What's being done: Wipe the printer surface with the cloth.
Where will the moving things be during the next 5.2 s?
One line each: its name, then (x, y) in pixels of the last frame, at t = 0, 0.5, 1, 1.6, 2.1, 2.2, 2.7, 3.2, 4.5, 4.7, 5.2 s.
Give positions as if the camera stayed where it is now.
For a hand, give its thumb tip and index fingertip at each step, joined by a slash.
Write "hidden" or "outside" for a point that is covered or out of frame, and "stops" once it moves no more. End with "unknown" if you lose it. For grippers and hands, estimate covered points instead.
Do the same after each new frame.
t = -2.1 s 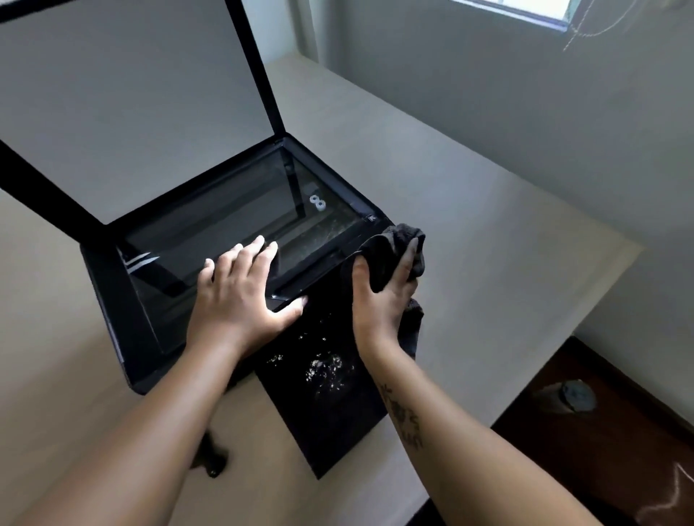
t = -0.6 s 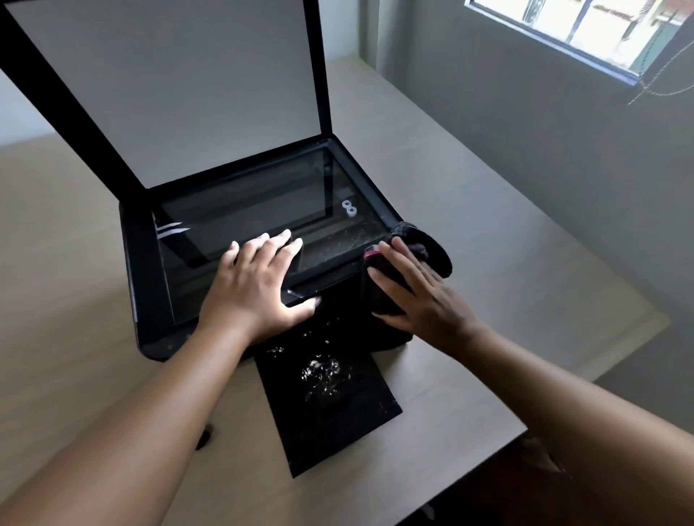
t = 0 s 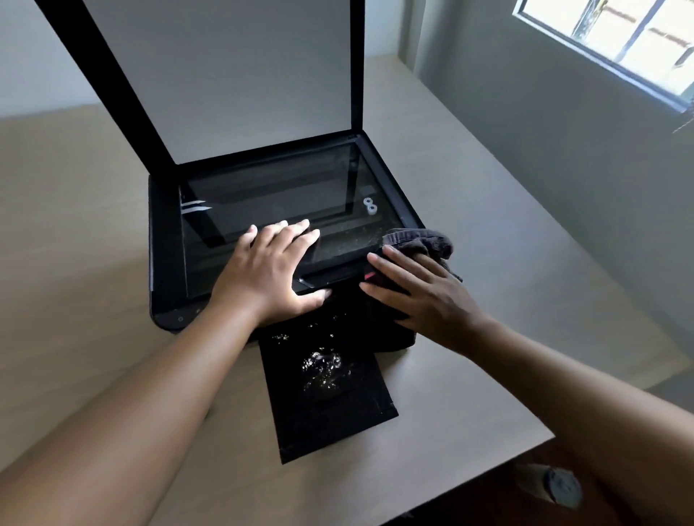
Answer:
dark cloth with pink stripe: (410, 255) (393, 271) (394, 244) (391, 306) (359, 294) (338, 300) (336, 299) (367, 293) (347, 289) (346, 286) (340, 304)
left hand: (328, 294)/(313, 231) (297, 302)/(277, 243) (249, 309)/(223, 247) (247, 311)/(223, 251) (246, 312)/(223, 251) (246, 311)/(224, 251) (246, 312)/(225, 250) (240, 303)/(227, 251) (219, 289)/(224, 250) (225, 291)/(224, 250) (235, 304)/(223, 252)
right hand: (387, 306)/(366, 272) (388, 299)/(402, 234) (422, 244)/(423, 219) (359, 300)/(392, 305) (339, 291)/(363, 292) (324, 294)/(346, 295) (310, 295)/(329, 284) (341, 292)/(365, 285) (318, 292)/(347, 270) (306, 299)/(325, 273) (336, 297)/(360, 288)

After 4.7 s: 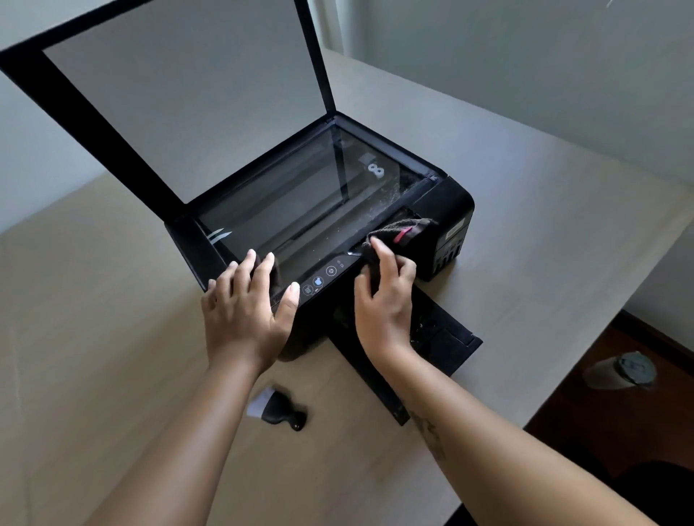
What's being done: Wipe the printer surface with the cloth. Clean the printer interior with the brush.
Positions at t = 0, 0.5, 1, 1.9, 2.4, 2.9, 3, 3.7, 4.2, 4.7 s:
dark cloth with pink stripe: (395, 239) (392, 263) (405, 255) (381, 265) (380, 269) (345, 339) (346, 340) (310, 418) (281, 498) (275, 507)
left hand: (290, 286)/(268, 255) (304, 293)/(268, 257) (306, 291)/(270, 256) (304, 291)/(270, 256) (304, 291)/(268, 256) (303, 291)/(268, 256) (302, 292)/(267, 258) (239, 473)/(199, 466) outside/(233, 514) outside
right hand: (363, 266)/(371, 236) (386, 256)/(403, 241) (397, 253)/(413, 239) (361, 275)/(384, 255) (373, 279)/(394, 258) (347, 328)/(350, 302) (352, 327)/(350, 306) (292, 417)/(266, 399) (281, 468)/(265, 464) (290, 431)/(284, 410)

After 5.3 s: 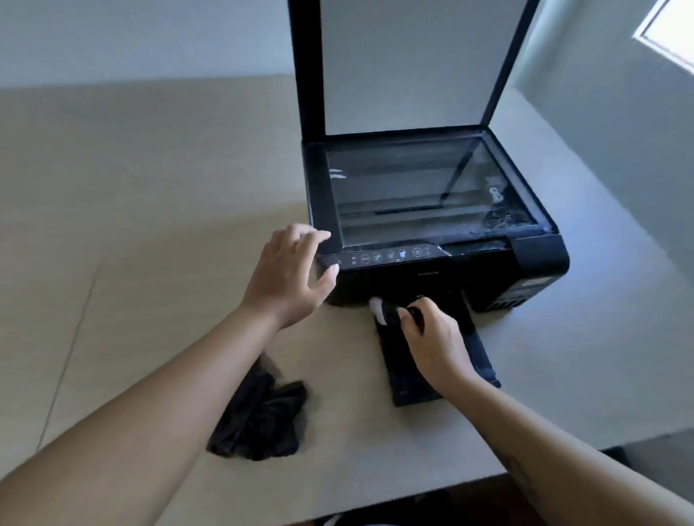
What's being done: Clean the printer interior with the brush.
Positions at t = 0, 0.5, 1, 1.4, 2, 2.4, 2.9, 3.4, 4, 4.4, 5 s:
small black brush with white bristles: (390, 314) (407, 303) (399, 301) (393, 318) (419, 318) (396, 327) (405, 318) (424, 338) (472, 336) (492, 352) (437, 372)
left hand: (333, 268)/(324, 238) (395, 231)/(387, 204) stops
right hand: (403, 308)/(409, 318) (409, 310)/(413, 304) (397, 296)/(402, 303) (390, 324)/(396, 324) (428, 308)/(432, 324) (396, 324)/(403, 335) (411, 311)/(413, 323) (433, 329)/(438, 346) (479, 333)/(483, 335) (501, 349)/(496, 349) (430, 382)/(433, 381)

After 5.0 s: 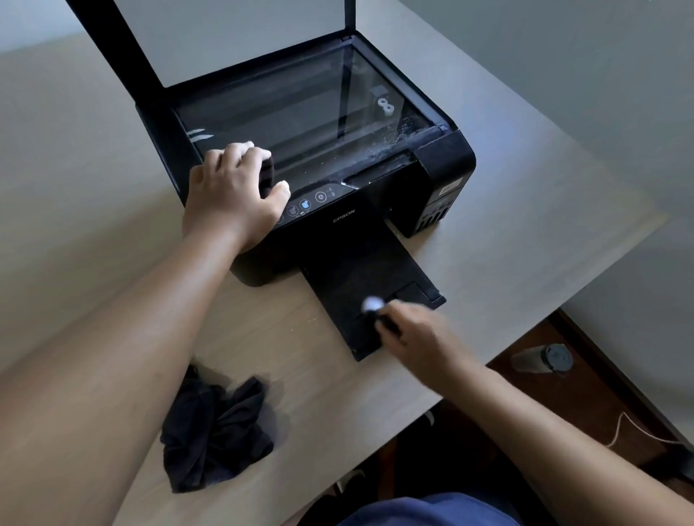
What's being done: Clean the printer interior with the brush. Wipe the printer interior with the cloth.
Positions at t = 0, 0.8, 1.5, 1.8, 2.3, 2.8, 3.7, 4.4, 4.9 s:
small black brush with white bristles: (380, 314) (421, 270) (343, 279) (323, 280) (327, 287) (357, 240) (345, 272) (345, 320) (233, 325)
left hand: (283, 181)/(266, 155) (281, 181)/(266, 156) (282, 184)/(268, 158) (281, 183)/(267, 156) (276, 181)/(264, 157) (280, 182)/(263, 155) (279, 181)/(264, 153) (281, 196)/(268, 169) (147, 449)/(127, 417)
right hand: (377, 326)/(380, 324) (420, 276)/(422, 269) (352, 267)/(353, 272) (328, 291)/(314, 273) (346, 290)/(330, 273) (366, 249)/(359, 231) (343, 267)/(347, 267) (357, 321)/(348, 316) (241, 339)/(228, 316)

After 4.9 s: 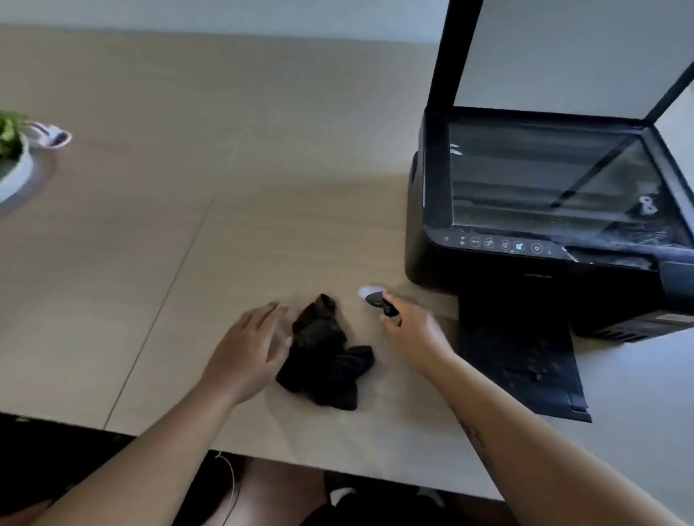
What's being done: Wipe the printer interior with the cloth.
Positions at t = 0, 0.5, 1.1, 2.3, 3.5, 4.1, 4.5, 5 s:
dark cloth with pink stripe: (323, 356) (317, 358) (495, 362) (510, 349) (517, 319) (487, 354) (495, 347) (500, 343)
left hand: (290, 338)/(284, 309) (278, 373)/(277, 344) (416, 263)/(415, 234) (518, 208)/(494, 187) (511, 209)/(498, 180) (511, 211)/(495, 185) stops
right hand: (385, 313)/(384, 290) (300, 362)/(310, 321) (538, 340)/(555, 359) (492, 370)/(487, 338) (480, 305)/(509, 292) (462, 373)/(469, 349) (465, 356)/(480, 346) (473, 358)/(482, 337)

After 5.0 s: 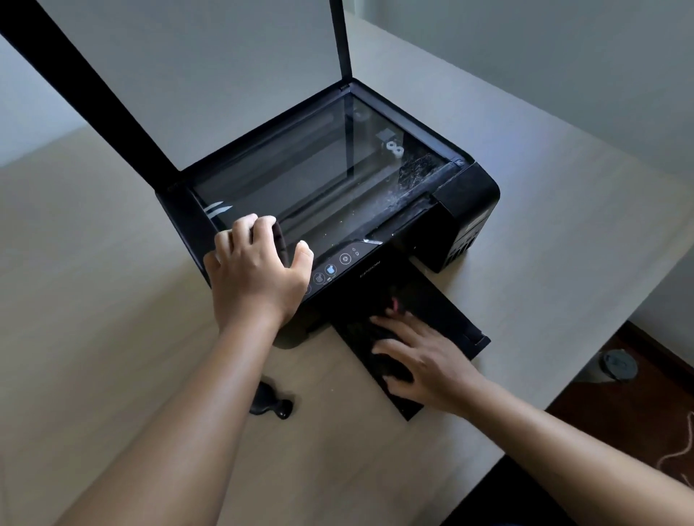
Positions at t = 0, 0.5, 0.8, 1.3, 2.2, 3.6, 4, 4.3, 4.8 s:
dark cloth with pink stripe: (393, 336) (411, 308) (366, 326) (374, 328) (367, 308) (422, 202) (474, 189) (466, 198) (463, 194)
right hand: (382, 373)/(375, 348) (398, 341)/(396, 316) (357, 358)/(352, 334) (371, 364)/(365, 344) (351, 329)/(355, 294) (408, 243)/(408, 211) (474, 177)/(472, 150) (464, 215)/(458, 187) (460, 208)/(453, 180)

